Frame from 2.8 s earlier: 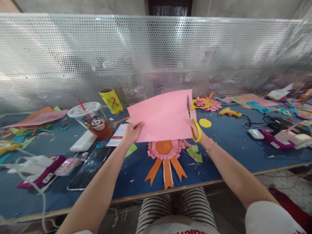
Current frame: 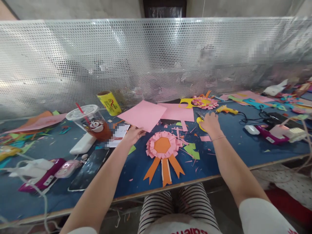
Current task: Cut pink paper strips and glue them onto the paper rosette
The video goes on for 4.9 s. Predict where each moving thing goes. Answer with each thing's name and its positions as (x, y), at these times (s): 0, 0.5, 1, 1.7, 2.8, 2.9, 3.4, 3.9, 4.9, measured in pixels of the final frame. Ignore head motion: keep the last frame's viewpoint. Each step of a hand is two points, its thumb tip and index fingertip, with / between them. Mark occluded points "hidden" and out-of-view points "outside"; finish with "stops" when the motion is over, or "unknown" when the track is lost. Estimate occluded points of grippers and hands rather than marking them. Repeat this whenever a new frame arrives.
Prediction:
yellow glue gun: (226, 110) (226, 110) (226, 110) (226, 110) (184, 119) (183, 120) (180, 122) (181, 124) (190, 121)
pink paper strip: (184, 125) (179, 128) (162, 139) (152, 140) (148, 153) (147, 154) (147, 153) (147, 153) (150, 145)
left hand: (145, 129)/(144, 126) (154, 131)/(155, 129) (161, 142)/(166, 139) (152, 145)/(158, 133) (151, 147)/(164, 140) (151, 147)/(164, 140) (151, 147)/(164, 140) (151, 147)/(163, 139) (153, 136)/(154, 134)
right hand: (198, 122)/(204, 119) (184, 125)/(183, 127) (169, 142)/(167, 138) (230, 113)/(234, 112) (185, 125)/(190, 118) (186, 126)/(190, 120) (186, 127)/(188, 122) (186, 128)/(187, 122) (183, 128)/(182, 123)

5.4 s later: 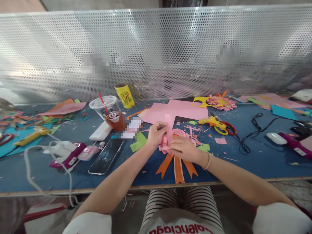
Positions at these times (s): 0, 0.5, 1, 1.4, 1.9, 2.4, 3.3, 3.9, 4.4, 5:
pink paper strip: (169, 130) (177, 131) (179, 132) (179, 132) (179, 133) (180, 134) (181, 133) (181, 133) (182, 132) (169, 126)
left hand: (169, 127)/(166, 126) (174, 133)/(169, 130) (175, 135)/(174, 132) (177, 135)/(179, 131) (176, 136)/(179, 132) (179, 134)/(176, 134) (179, 138)/(176, 136) (178, 136)/(175, 135) (178, 138)/(176, 137) (168, 128)/(165, 125)
right hand: (169, 151)/(169, 152) (178, 133)/(178, 137) (179, 131)/(184, 135) (179, 130)/(183, 136) (178, 130)/(182, 131) (179, 129)/(181, 129) (183, 127)/(183, 127) (184, 126)/(185, 127) (182, 128)/(183, 127) (213, 126)/(216, 124)

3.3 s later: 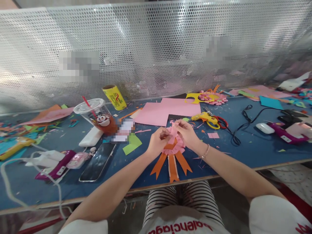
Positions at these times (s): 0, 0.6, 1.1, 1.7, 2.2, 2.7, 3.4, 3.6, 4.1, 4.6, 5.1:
yellow glue gun: (202, 117) (202, 117) (202, 117) (202, 116) (200, 111) (187, 117) (186, 118) (186, 117) (183, 119) (183, 119) (184, 117)
pink paper strip: (173, 132) (172, 132) (173, 131) (161, 126) (160, 125) (161, 128) (163, 129) stops
left hand: (171, 136)/(168, 135) (170, 135)/(167, 134) (170, 137)/(168, 137) (160, 128)/(156, 125) (157, 126)/(156, 124) (161, 128)/(159, 127) (161, 127)/(163, 128) (161, 127)/(163, 127) (163, 128)/(164, 127) stops
right hand: (174, 126)/(175, 125) (175, 125)/(176, 125) (173, 126)/(174, 126) (205, 122)/(209, 120) (207, 118)/(207, 112) (185, 121)/(188, 114) (186, 120)/(187, 113) (186, 120)/(188, 114) (185, 121)/(187, 116) (187, 121)/(186, 115) (188, 120)/(188, 113)

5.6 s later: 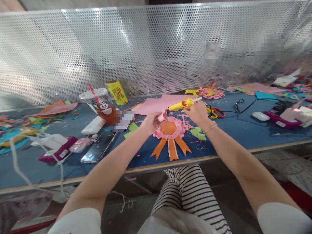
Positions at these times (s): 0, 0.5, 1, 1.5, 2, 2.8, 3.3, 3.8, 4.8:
yellow glue gun: (182, 104) (187, 101) (186, 100) (187, 100) (201, 93) (187, 101) (184, 104) (182, 104) (194, 97)
left hand: (162, 114)/(162, 113) (167, 118)/(164, 119) (168, 120)/(166, 122) (167, 119)/(165, 121) (166, 117)/(164, 118) (163, 117)/(164, 117) (164, 119)/(164, 118) (164, 119)/(165, 119) (164, 116)/(166, 116)
right hand: (186, 107)/(186, 100) (188, 105)/(189, 99) (189, 105)/(187, 100) (190, 105)/(189, 99) (199, 99)/(205, 92) (188, 105)/(191, 97) (188, 107)/(189, 99) (187, 107)/(188, 99) (192, 101)/(197, 93)

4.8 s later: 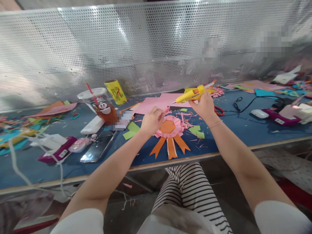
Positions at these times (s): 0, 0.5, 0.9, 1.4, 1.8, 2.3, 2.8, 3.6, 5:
yellow glue gun: (192, 95) (229, 90) (233, 95) (241, 103) stops
pink paper strip: (165, 112) (163, 110) (163, 111) (166, 109) (170, 112) (170, 115) (165, 115) (167, 114) (198, 93)
pink and orange paper rosette: (168, 127) (168, 127) (168, 127) (168, 127) (168, 127) (168, 127) (168, 127) (168, 127) (164, 116)
left hand: (162, 115)/(164, 115) (162, 113)/(160, 111) (162, 114)/(161, 112) (165, 115)/(163, 114) (168, 116)/(166, 113) (171, 116)/(169, 117) (164, 117)/(163, 115) (167, 115)/(165, 115) (159, 113)/(151, 95)
right hand: (190, 100)/(195, 91) (223, 90)/(223, 94) unknown

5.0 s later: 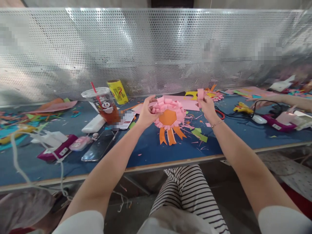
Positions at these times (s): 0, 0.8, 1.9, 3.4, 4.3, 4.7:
pink paper strip: (200, 97) (191, 99) (188, 101) (187, 99) (182, 111) (183, 121)
pink and orange paper rosette: (168, 117) (167, 113) (167, 111) (165, 109) (163, 118) (163, 124)
left hand: (163, 114)/(156, 97) (159, 114)/(156, 108) (158, 113)/(157, 104) (156, 111)/(153, 106) (155, 115)/(155, 107) (157, 119)/(159, 111)
right hand: (198, 100)/(198, 101) (192, 103)/(192, 102) (186, 107)/(186, 101) (184, 106)/(183, 105) (183, 115)/(180, 113) (182, 119)/(179, 119)

